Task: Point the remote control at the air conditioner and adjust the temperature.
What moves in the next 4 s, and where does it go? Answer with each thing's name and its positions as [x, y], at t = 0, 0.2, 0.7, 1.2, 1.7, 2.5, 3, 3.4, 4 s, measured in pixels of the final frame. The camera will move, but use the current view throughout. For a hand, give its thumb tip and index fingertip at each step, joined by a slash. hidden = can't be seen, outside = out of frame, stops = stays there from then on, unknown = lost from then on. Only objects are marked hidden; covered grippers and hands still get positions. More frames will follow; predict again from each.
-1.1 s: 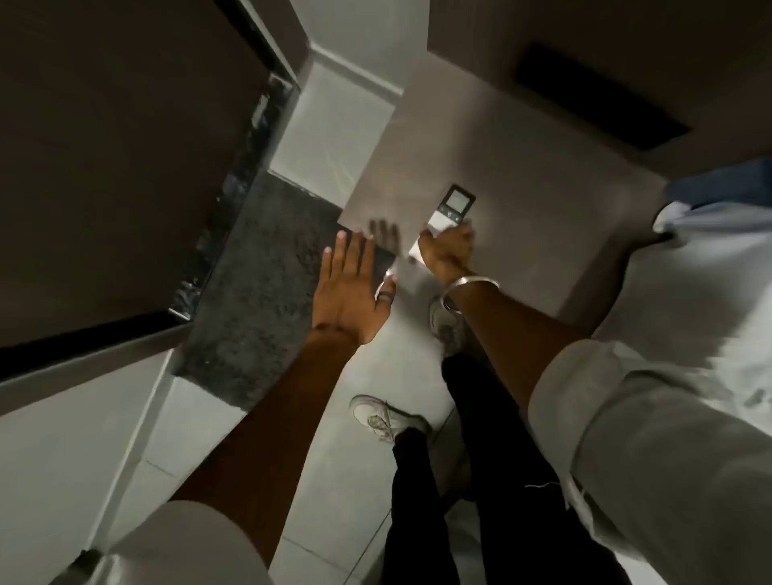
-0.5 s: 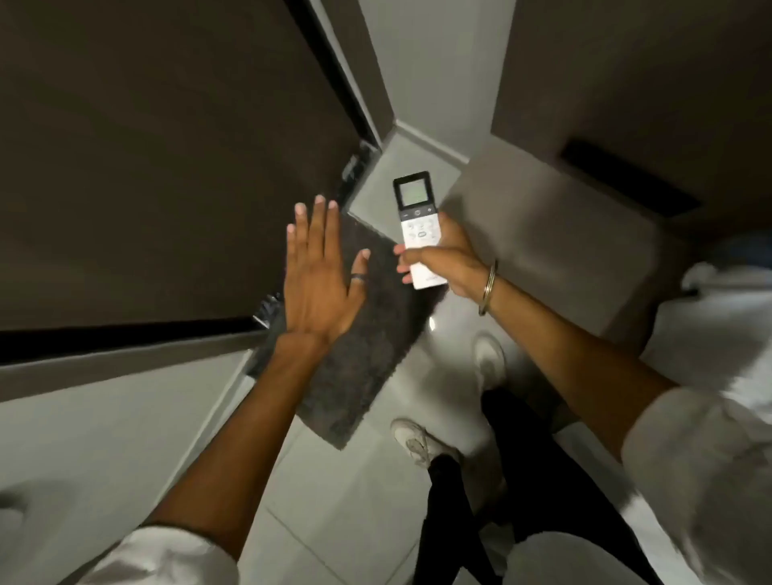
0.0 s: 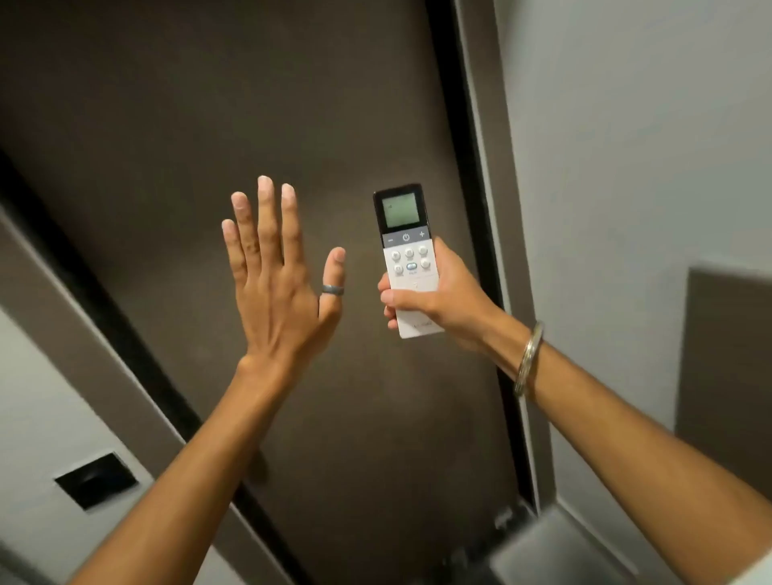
white air conditioner remote with black display: [409, 261] [324, 172] [280, 161] [271, 162] [267, 150] [268, 147] [277, 152] [273, 161] [268, 158]
left hand: [327, 244]/[271, 188] [231, 179]/[145, 102] [166, 175]/[56, 86] [165, 175]/[56, 88] [152, 167]/[40, 79] [148, 162]/[19, 63] [146, 167]/[17, 69] [140, 170]/[12, 76] [141, 173]/[10, 76]
right hand: [382, 298]/[395, 259] [302, 181]/[303, 160] [259, 141]/[258, 152] [252, 145]/[245, 148] [246, 133]/[244, 139] [245, 128]/[241, 135] [258, 113]/[250, 149] [276, 103]/[244, 152] [268, 94]/[241, 150]

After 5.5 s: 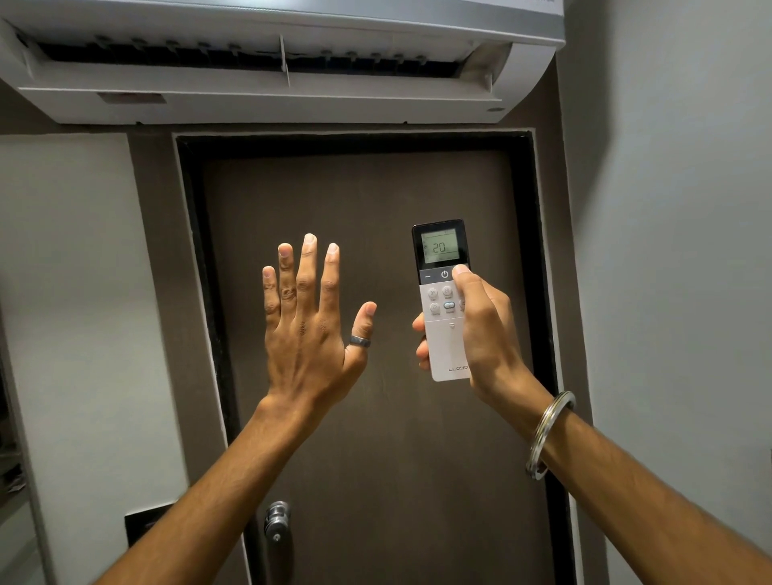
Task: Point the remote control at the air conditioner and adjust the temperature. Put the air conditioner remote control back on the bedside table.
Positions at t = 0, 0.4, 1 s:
white air conditioner remote with black display: [446, 300] [460, 335] outside
left hand: [366, 300]/[325, 244] [390, 332]/[351, 278] outside
right hand: [459, 266]/[430, 295] [423, 328]/[451, 324] outside

